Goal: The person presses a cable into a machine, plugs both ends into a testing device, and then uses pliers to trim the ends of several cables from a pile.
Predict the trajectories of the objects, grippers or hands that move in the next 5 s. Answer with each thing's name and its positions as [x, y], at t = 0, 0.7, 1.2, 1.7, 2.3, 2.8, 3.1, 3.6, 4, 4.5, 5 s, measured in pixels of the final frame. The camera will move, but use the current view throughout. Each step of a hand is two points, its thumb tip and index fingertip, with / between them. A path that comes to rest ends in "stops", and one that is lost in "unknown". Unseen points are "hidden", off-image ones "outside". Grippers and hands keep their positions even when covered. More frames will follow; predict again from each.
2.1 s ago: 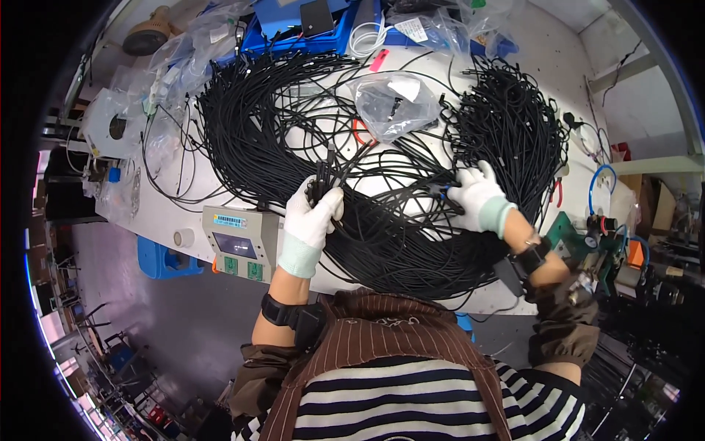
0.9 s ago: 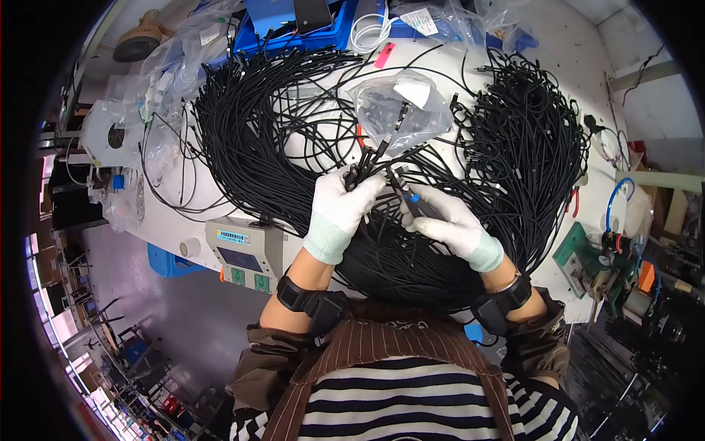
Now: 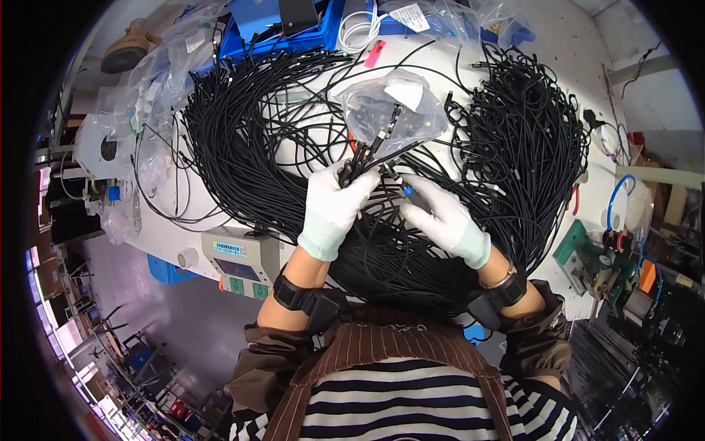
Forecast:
black and blue pliers: [407, 192] [414, 160] [415, 163] [402, 157] [416, 186] [416, 191] [414, 185] [403, 150] [354, 162] [304, 154] [302, 152]
handful of black cables: [354, 170] [335, 147] [342, 157] [342, 140] [342, 168] [360, 176] [365, 172] [300, 183] [271, 256] [267, 245] [271, 234]
left hand: [375, 174]/[373, 182] [355, 144]/[356, 155] [360, 157]/[357, 176] [357, 140]/[355, 158] [361, 167]/[363, 171] [376, 181]/[381, 177] [377, 177]/[376, 172] [324, 182]/[325, 188] [280, 254]/[293, 258] [263, 248]/[286, 258] [279, 231]/[291, 246]
right hand: [408, 208]/[405, 176] [413, 179]/[408, 164] [414, 187]/[412, 159] [399, 177]/[400, 175] [417, 210]/[413, 177] [413, 216]/[411, 177] [412, 206]/[409, 179] [401, 170]/[400, 172] [352, 185]/[354, 177] [304, 168]/[309, 168] [303, 153]/[301, 166]

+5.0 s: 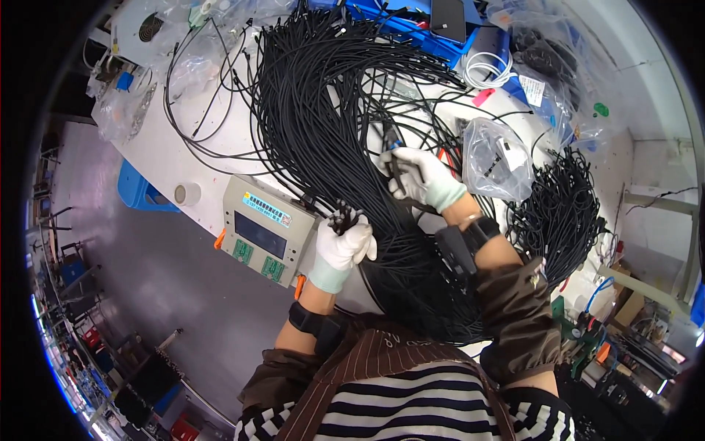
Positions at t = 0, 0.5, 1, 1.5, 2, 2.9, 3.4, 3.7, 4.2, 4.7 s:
black and blue pliers: [394, 149] [485, 234] [500, 233] [495, 223] [476, 194] [487, 211] [474, 200] [480, 199] [485, 210] [472, 198]
handful of black cables: [344, 219] [436, 205] [469, 194] [466, 181] [455, 153] [462, 177] [457, 167] [448, 163] [455, 180] [453, 169]
left hand: [359, 220]/[359, 240] [466, 207]/[461, 219] [483, 206]/[473, 218] [482, 195]/[471, 204] [471, 165]/[457, 176] [476, 187]/[465, 199] [469, 174]/[458, 187] [465, 172]/[454, 181] [469, 194]/[461, 198] [464, 180]/[456, 184]
right hand: [396, 150]/[384, 161] [488, 256]/[449, 240] [495, 253]/[501, 216] [493, 242]/[480, 223] [470, 212]/[463, 213] [487, 228]/[470, 208] [467, 214]/[465, 203] [476, 215]/[471, 201] [483, 229]/[470, 206] [467, 214]/[466, 211]

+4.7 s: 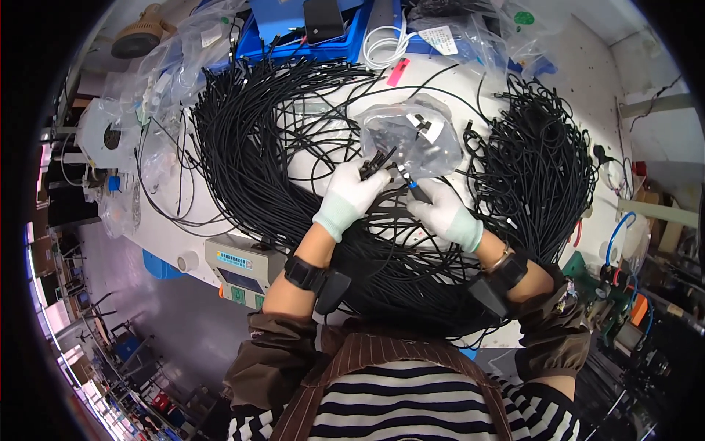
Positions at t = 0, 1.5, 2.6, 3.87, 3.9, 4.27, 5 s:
black and blue pliers: [413, 186] [323, 127] [308, 158] [418, 246] [423, 243] [438, 227] [435, 218]
handful of black cables: [373, 166] [300, 263] [296, 256] [363, 220] [369, 216] [350, 204] [357, 193]
left hand: [387, 174]/[385, 180] [317, 263]/[319, 267] [309, 254]/[317, 261] [385, 227]/[387, 217] [393, 226]/[393, 216] [374, 210]/[371, 224] [375, 203]/[377, 203]
right hand: [410, 205]/[412, 201] [320, 142]/[337, 127] [303, 171]/[320, 157] [426, 273]/[386, 242] [432, 271]/[390, 239] [432, 250]/[428, 216] [431, 240]/[421, 226]

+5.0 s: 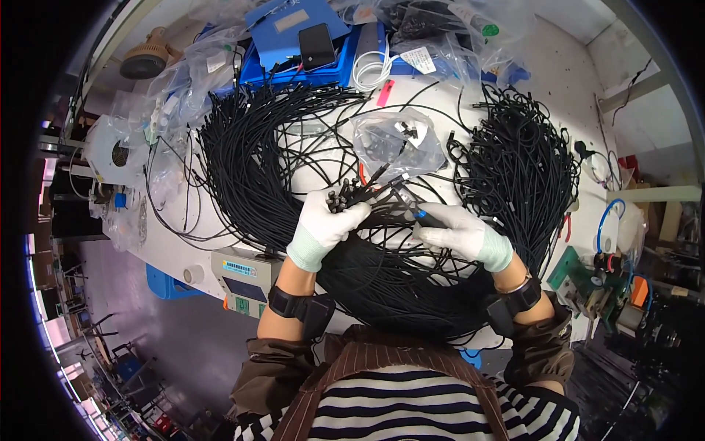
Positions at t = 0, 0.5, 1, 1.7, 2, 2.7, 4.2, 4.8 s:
black and blue pliers: [422, 215] [412, 202] [405, 182] [407, 192] [409, 187] [404, 188] [409, 191] [390, 168]
handful of black cables: [350, 196] [351, 177] [349, 160] [354, 171] [359, 178] [355, 175] [362, 189] [302, 233]
left hand: [367, 204]/[369, 204] [371, 188]/[367, 190] [371, 163]/[366, 167] [370, 179]/[365, 180] [372, 185]/[369, 182] [371, 180]/[368, 177] [371, 198]/[370, 185] [325, 234]/[320, 228]
right hand: [419, 233]/[411, 224] [409, 221]/[404, 210] [403, 197]/[399, 194] [406, 205]/[404, 196] [406, 203]/[404, 191] [401, 203]/[399, 203] [406, 205]/[410, 190] [378, 187]/[378, 191]

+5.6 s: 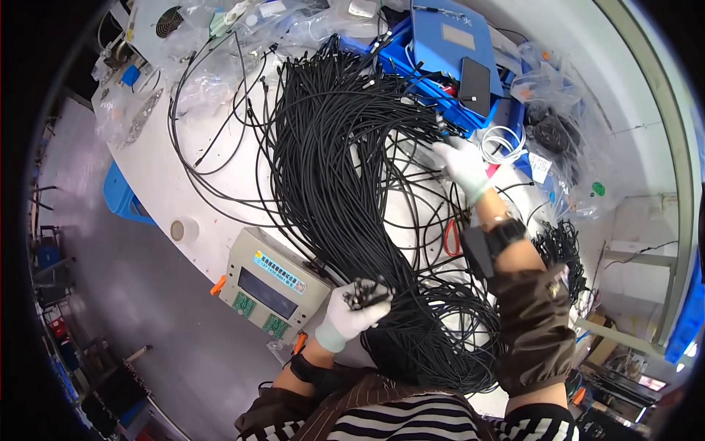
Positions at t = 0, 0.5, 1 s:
black and blue pliers: [445, 135] [424, 370] [487, 343]
handful of black cables: [367, 295] [393, 267] [468, 276]
left hand: [387, 303]/[387, 295] [418, 267]/[419, 276] [486, 286]/[475, 279]
right hand: [435, 146]/[439, 150] [424, 386]/[415, 364] [473, 358]/[476, 334]

